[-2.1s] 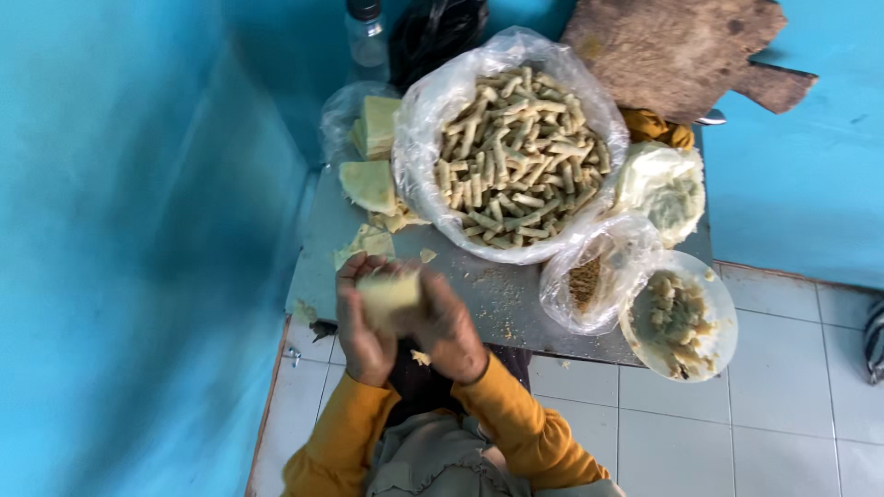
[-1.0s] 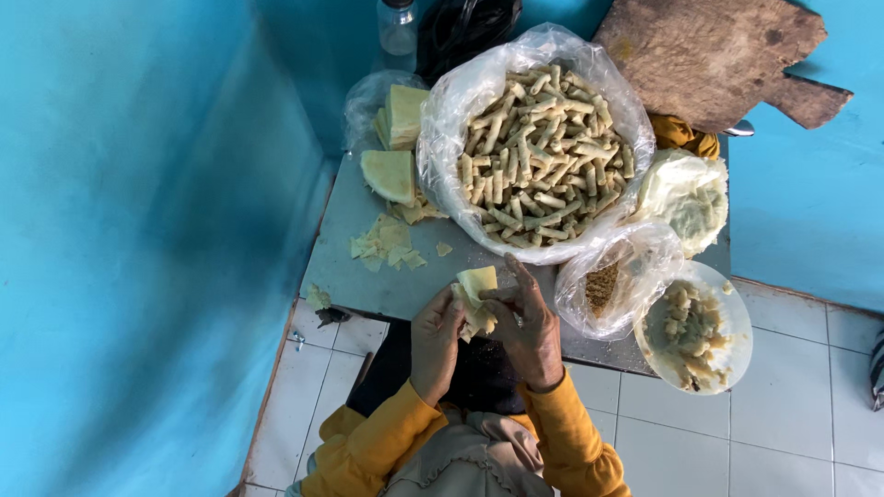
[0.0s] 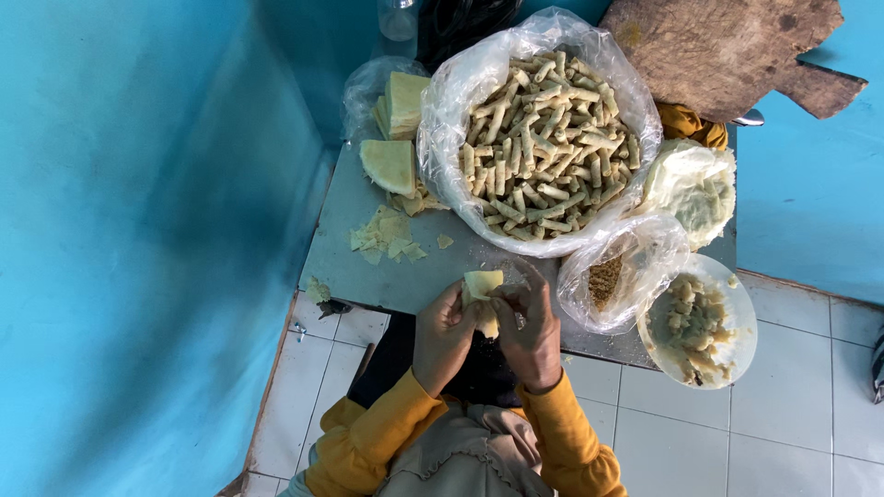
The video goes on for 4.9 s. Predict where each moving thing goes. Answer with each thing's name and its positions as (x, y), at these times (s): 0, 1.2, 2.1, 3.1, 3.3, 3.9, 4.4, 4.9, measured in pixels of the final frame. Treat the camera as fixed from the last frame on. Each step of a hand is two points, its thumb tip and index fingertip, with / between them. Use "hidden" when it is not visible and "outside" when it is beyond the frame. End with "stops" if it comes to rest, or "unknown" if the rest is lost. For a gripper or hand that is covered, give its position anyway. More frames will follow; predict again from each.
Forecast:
small stack of pale yellow pastry wrappers: (482, 295) (414, 252) (398, 254) stops
thin pale pastry wrapper: hidden (525, 293) (493, 298) (484, 310) (488, 320) (482, 329) (473, 308) (486, 307)
left hand: (478, 304)/(484, 283) (394, 261)/(386, 241) (483, 303)/(492, 290) (484, 314)/(482, 305) (470, 312)/(469, 302) (461, 303)/(464, 312) (423, 292)/(421, 263) (464, 339)/(466, 320)
right hand: (498, 302)/(520, 261) (537, 299)/(546, 264) (506, 305)/(535, 265) (500, 316)/(516, 280) (513, 313)/(533, 272) (497, 325)/(512, 283) (482, 324)/(487, 288) (708, 365)/(701, 321)

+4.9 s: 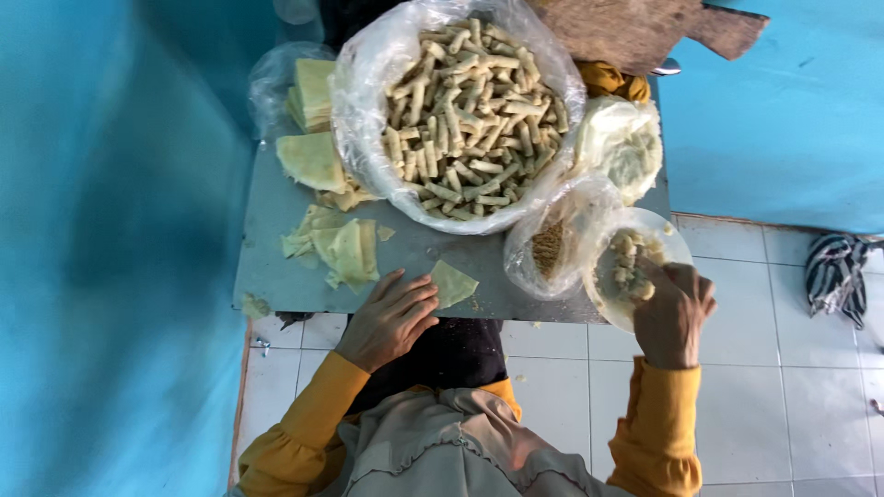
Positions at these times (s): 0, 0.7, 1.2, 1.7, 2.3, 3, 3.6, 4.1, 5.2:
left hand: (435, 321)/(434, 303) (444, 324)/(445, 305) (430, 327)/(429, 307) (432, 325)/(430, 306) (427, 299)/(418, 293) (417, 302)/(413, 298) (426, 304)/(429, 292) (431, 309)/(435, 292) (425, 291)/(429, 278)
right hand: (650, 304)/(640, 267) (622, 278)/(613, 271) (442, 317)/(428, 269) (469, 318)/(449, 287) (547, 243)/(549, 234) (464, 297)/(457, 280) (467, 290)/(454, 270) (451, 304)/(445, 280) (452, 287)/(436, 254)

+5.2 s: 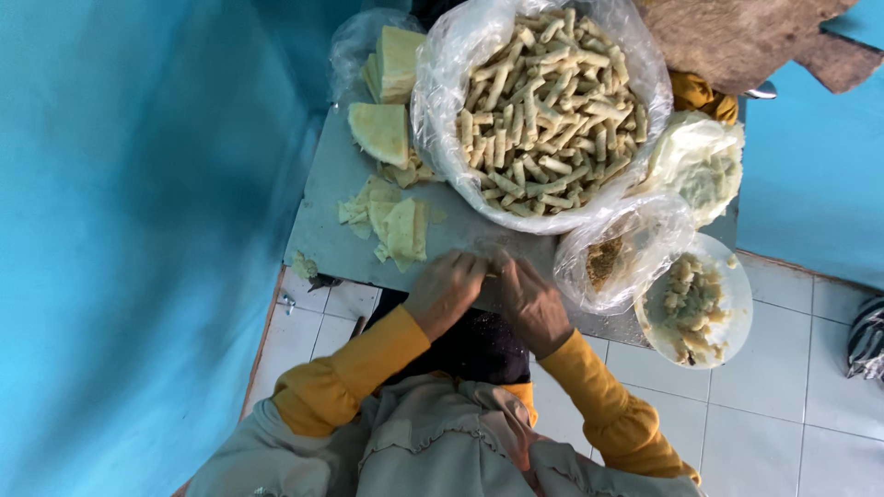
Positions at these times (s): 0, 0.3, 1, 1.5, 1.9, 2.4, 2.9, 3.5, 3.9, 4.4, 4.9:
thin pale pastry wrapper: (490, 271) (494, 269) (484, 248) hidden hidden hidden hidden hidden hidden hidden hidden
thin pale pastry wrapper: hidden hidden hidden (413, 220) (425, 236) (453, 250) (480, 279) (490, 281) stops
thin pale pastry wrapper: hidden hidden hidden hidden (411, 237) (373, 197) (375, 215) stops
left hand: (473, 278)/(480, 266) (471, 282)/(476, 269) (446, 263)/(442, 220) (389, 231)/(388, 224) (399, 227)/(405, 221) (398, 226)/(398, 202) (479, 287)/(473, 280) (469, 277)/(470, 248) (476, 314)/(481, 289) stops
right hand: (504, 280)/(496, 244) (505, 275)/(504, 240) (505, 268)/(498, 223) (490, 227)/(488, 183) (440, 248)/(461, 190) (464, 263)/(471, 199) (498, 280)/(508, 220) (526, 288)/(537, 252) (702, 334)/(690, 291) (670, 299)/(672, 277) (653, 299)/(630, 269)

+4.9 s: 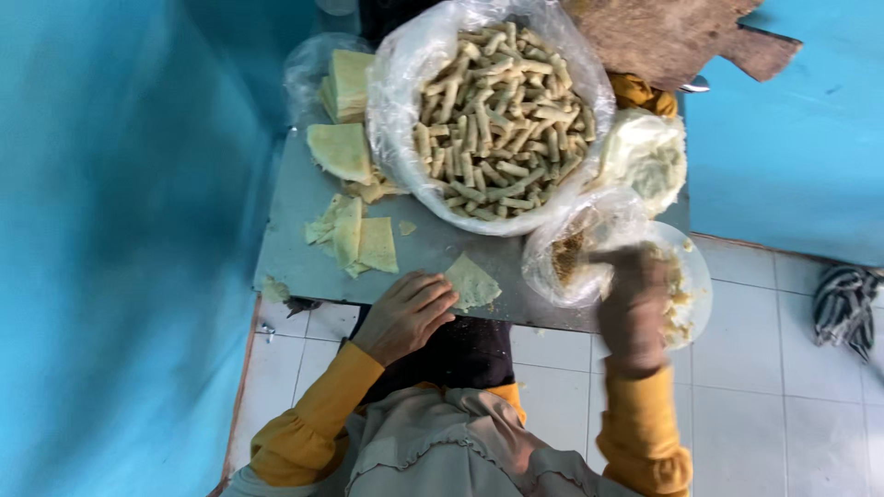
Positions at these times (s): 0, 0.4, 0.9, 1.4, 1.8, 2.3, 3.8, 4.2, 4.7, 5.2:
thin pale pastry wrapper: (347, 232) (347, 232) (347, 232) (347, 232) (347, 232) (347, 232) (347, 232) (347, 232) (347, 232) (337, 217)
left hand: (451, 317)/(453, 296) (444, 317)/(447, 297) (441, 308)/(440, 292) (442, 295)/(434, 281) (430, 294)/(424, 278) (437, 306)/(448, 288) (449, 287)/(453, 271) (450, 284)/(453, 265) (459, 279)/(445, 232) (339, 246)/(333, 213)
right hand: (617, 289)/(593, 262) (488, 286)/(457, 251) (547, 287)/(523, 275) (568, 234)/(575, 228) (459, 292)/(443, 279) (495, 281)/(489, 256) (473, 277)/(469, 250) (472, 267)/(470, 241) (476, 277)/(464, 237) (453, 230)/(467, 201)

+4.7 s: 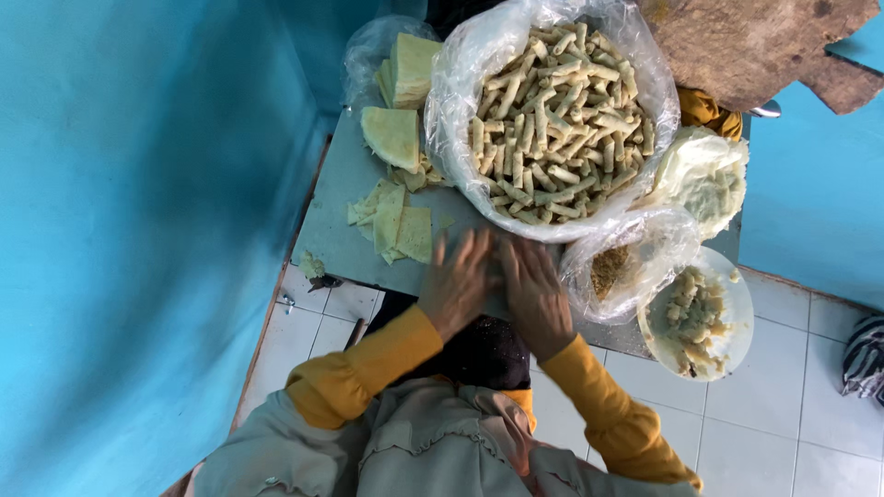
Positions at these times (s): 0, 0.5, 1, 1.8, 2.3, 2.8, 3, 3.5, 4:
thin pale pastry wrapper: (388, 220) (387, 204) (387, 221) (422, 255) (490, 289) (498, 278) stops
left hand: (499, 279)/(492, 232) (390, 233)/(389, 202) (392, 236)/(380, 207) (395, 232)/(399, 219) (475, 282)/(477, 271) (490, 282)/(481, 288) (491, 286)/(484, 280) (493, 306)/(489, 297) (492, 307)/(492, 297)
right hand: (516, 280)/(511, 240) (502, 232)/(522, 207) (398, 223)/(412, 186) (439, 268)/(442, 236) (504, 274)/(496, 239) (492, 306)/(515, 245) (505, 293)/(524, 246) (610, 318)/(605, 299) (671, 307)/(673, 282)

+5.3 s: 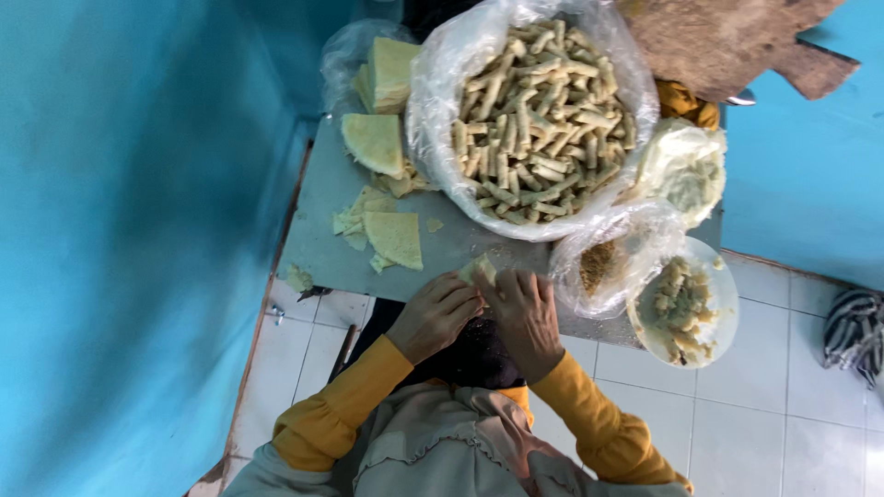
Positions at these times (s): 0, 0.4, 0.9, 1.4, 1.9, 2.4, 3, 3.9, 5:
left hand: (478, 314)/(480, 304) (476, 301)/(476, 290) (465, 286)/(455, 274) (453, 282)/(450, 271) (460, 301)/(472, 285) (462, 301)/(470, 284) (468, 297)/(480, 280) (466, 289)/(474, 281) (355, 240)/(365, 214)
right hand: (493, 303)/(479, 269) (619, 257)/(614, 247) (602, 247)/(614, 239) (503, 309)/(479, 282) (510, 290)/(506, 267) (481, 303)/(476, 280) (495, 293)/(496, 266) (496, 281)/(496, 247) (494, 230)/(483, 182)

